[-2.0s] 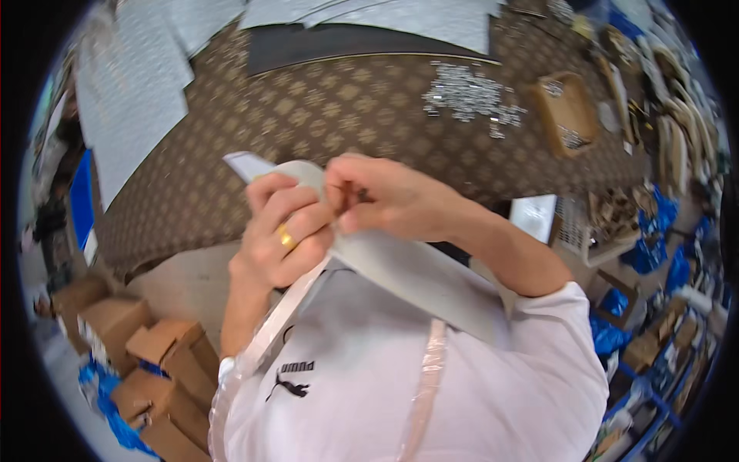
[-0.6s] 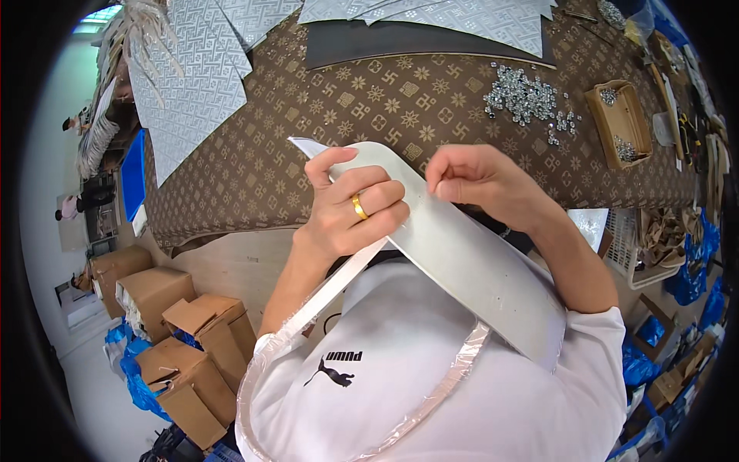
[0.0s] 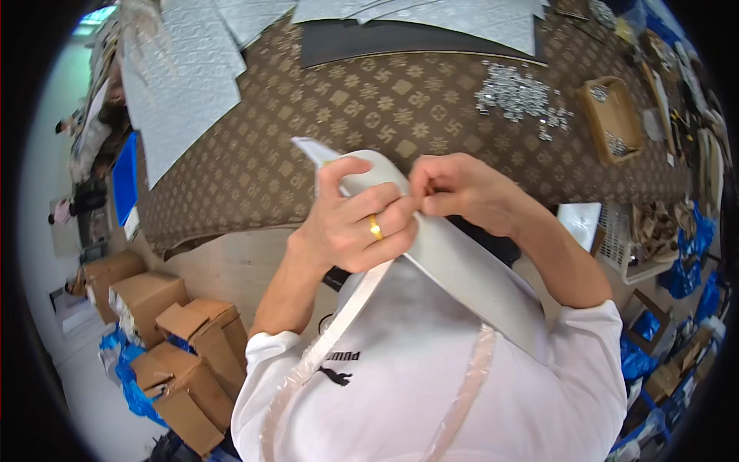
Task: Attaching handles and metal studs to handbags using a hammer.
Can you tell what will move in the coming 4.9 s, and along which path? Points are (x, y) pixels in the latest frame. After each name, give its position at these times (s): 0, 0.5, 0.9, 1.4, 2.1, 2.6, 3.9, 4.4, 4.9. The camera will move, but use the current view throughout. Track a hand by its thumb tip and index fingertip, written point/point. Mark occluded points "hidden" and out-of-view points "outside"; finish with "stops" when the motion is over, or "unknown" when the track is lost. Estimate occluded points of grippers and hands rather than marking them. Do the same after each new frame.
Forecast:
silver patterned bag panel with handle: (439, 248) (417, 254) (327, 96) (340, 131) (347, 104) (344, 114) (343, 127) (354, 123) (331, 155)
left hand: (402, 230)/(404, 227) (339, 252)/(336, 245) (260, 212)/(246, 184) (312, 184)/(296, 163) (332, 178)/(318, 184) (337, 176)/(321, 181) (322, 184)/(306, 163) (335, 187)/(324, 173) (216, 207)/(207, 190)
right hand: (419, 213)/(422, 206) (501, 115)/(506, 93) (535, 101)/(535, 96) (522, 86)/(522, 84) (332, 174)/(323, 170) (337, 163)/(330, 152) (346, 165)/(344, 160) (344, 164)/(346, 155) (609, 112)/(617, 106)

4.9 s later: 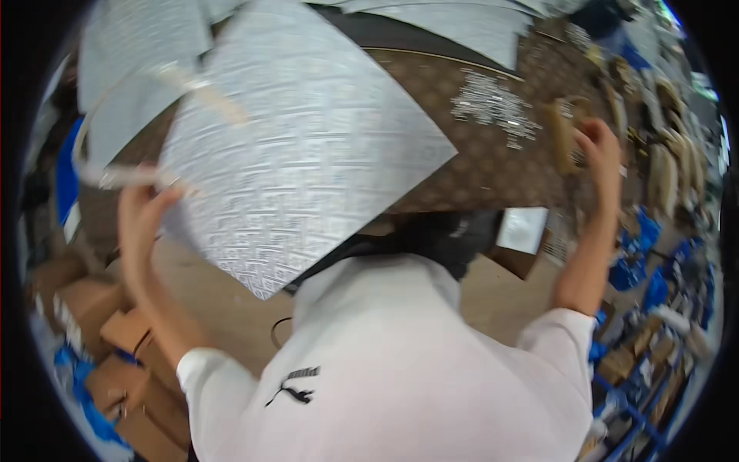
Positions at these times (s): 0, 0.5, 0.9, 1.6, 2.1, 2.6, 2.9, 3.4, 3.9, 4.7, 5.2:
silver patterned bag panel with handle: (303, 144) (292, 166) (334, 196) (359, 277) (369, 268) (358, 263) (351, 270) (343, 261) (369, 294) (391, 322) (266, 156)
left hand: (174, 194)/(165, 175) (269, 123)/(230, 93) (306, 167)/(278, 148) (336, 255)/(325, 260) (341, 266)/(352, 250) (331, 251)/(340, 245) (323, 251)/(334, 248) (330, 244)/(333, 240) (339, 271)/(339, 268) (359, 316)/(351, 308) (176, 209)/(140, 174)
right hand: (578, 130)/(585, 124) (583, 122)/(584, 130) (537, 111)/(531, 104) (349, 257)/(350, 251) (402, 210)/(406, 189) (570, 145)/(574, 147) (577, 139)/(581, 145) (581, 137)/(579, 135) (417, 218)/(416, 217) (371, 285)/(374, 260) (529, 132)/(532, 124)

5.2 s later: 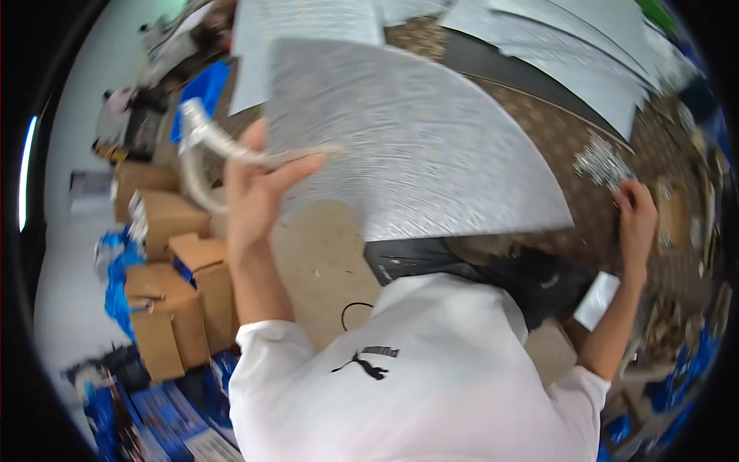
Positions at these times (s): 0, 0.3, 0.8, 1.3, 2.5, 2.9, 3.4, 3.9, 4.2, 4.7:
silver patterned bag panel with handle: (398, 144) (343, 99) (453, 172) (461, 166) (449, 177) (444, 171) (441, 169) (441, 168) (446, 171) (456, 180)
left hand: (311, 157)/(287, 120) (263, 127)/(251, 104) (408, 149)/(400, 132) (412, 145)/(402, 130) (422, 156)/(408, 153) (414, 151)/(407, 136) (416, 151)/(406, 142) (415, 154)/(403, 157) stops
right hand: (620, 193)/(624, 187) (632, 175)/(633, 174) (638, 167)/(636, 164) (573, 128)/(569, 121) (441, 141)/(440, 135) (456, 131)/(449, 122) (429, 117)/(425, 114) (418, 147)/(412, 138) (418, 146)/(419, 142) (421, 147)/(421, 141)

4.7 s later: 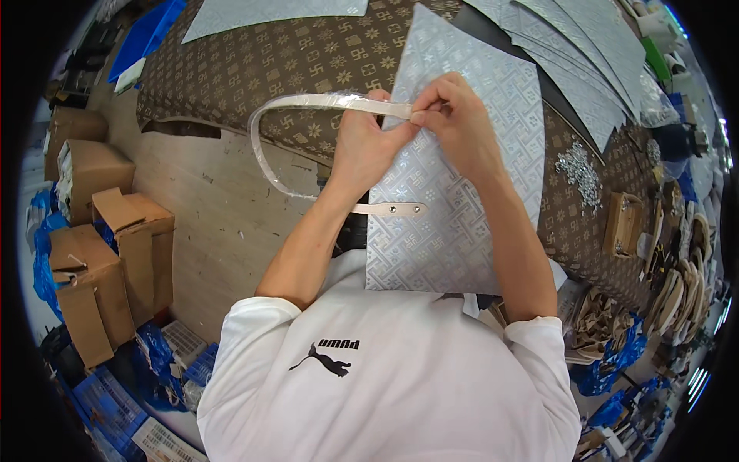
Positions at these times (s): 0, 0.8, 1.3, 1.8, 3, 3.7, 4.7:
silver patterned bag panel with handle: (456, 162) (358, 52) (401, 66) stops
pile of silver metal studs: (580, 173) (580, 173) (580, 173) (578, 194) (578, 196) hidden (502, 239)
small clear plastic cup: hidden (655, 247) (655, 247) (643, 251) (606, 247) stops
left hand: (413, 123)/(397, 121) (307, 4)/outside (514, 227)/(549, 182) (560, 207)/(591, 169) (548, 249)/(561, 201) (510, 213)/(530, 233) (504, 210)/(523, 221)
right hand: (420, 118)/(423, 112) (575, 197)/(603, 189) (603, 195)/(619, 181) (633, 257)/(635, 259) (560, 196)/(589, 184) (534, 185)/(540, 179) (520, 233)/(530, 209)

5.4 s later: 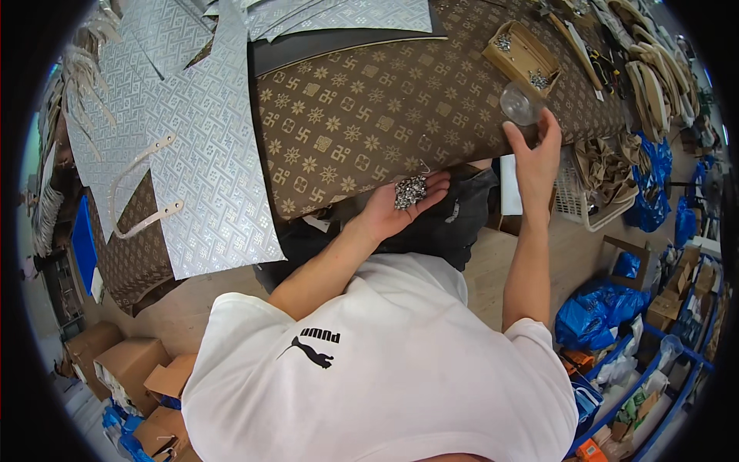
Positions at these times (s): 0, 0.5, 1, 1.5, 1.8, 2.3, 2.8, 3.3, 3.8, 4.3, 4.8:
silver patterned bag panel with handle: (208, 156) (208, 156) (208, 156) (208, 156) (208, 156) (208, 156) (208, 156) (208, 156) (212, 185) (128, 214) outside
pile of silver metal studs: (410, 192) (434, 213) (370, 87) (365, 79) (375, 85) (380, 89) (386, 93) (569, 85) (575, 84) (581, 84) (588, 84)
small clear plastic cup: (522, 103) (529, 109) (424, 120) (377, 92) (378, 86) (383, 88) (387, 90) (572, 83) (577, 83) (582, 84) (588, 84)
stack of silver bag panels with handles: (335, 14) (335, 14) (335, 14) (335, 14) (335, 14) (335, 14) (335, 14) (335, 14) (335, 14) (335, 14) outside
left hand: (409, 167)/(437, 169) (443, 187)/(463, 191) (356, 56)/(382, 45) (335, 35)/(362, 37) (351, 31)/(370, 34) (362, 50)/(375, 50) (379, 55)/(372, 30) (362, 83)/(338, 47) (202, 252)/(185, 279) (71, 326)/(55, 321) outside
right hand: (518, 124)/(547, 112) (514, 112)/(552, 101) (418, 147)/(442, 94) (374, 114)/(395, 64) (374, 113)/(402, 64) unknown

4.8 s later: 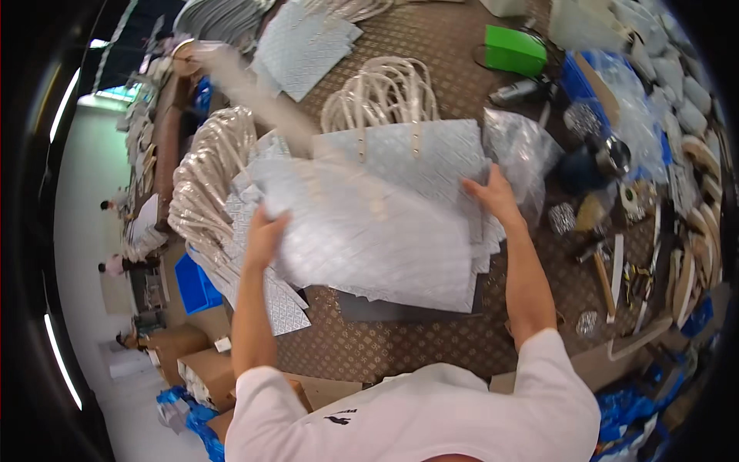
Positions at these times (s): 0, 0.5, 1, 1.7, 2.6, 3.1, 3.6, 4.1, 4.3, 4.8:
silver patterned bag panel with handle: (369, 231) (404, 221) (391, 222) (453, 168) (286, 337) (295, 331) (331, 314) (416, 256) (418, 278) (421, 350)
stack of silver bag panels with handles: (410, 173) (410, 223) (388, 224) (427, 181) (277, 330) (294, 350) stops
left hand: (289, 216)/(283, 195) (335, 213)/(325, 205) (328, 216)/(335, 212) (382, 301)/(370, 244) (271, 340)/(240, 333) (257, 319)/(247, 303) (277, 284)/(270, 266) (408, 203)/(392, 186) (407, 225)/(390, 209) (430, 303)/(417, 285)
right hand: (466, 179)/(486, 163) (498, 173)/(501, 176) (478, 182)/(484, 176) (490, 169)/(496, 163) (301, 296)/(312, 276) (526, 308)/(535, 302) (544, 246)/(550, 236) (573, 314)/(578, 308) (588, 281)/(593, 276) (550, 259)/(550, 251)

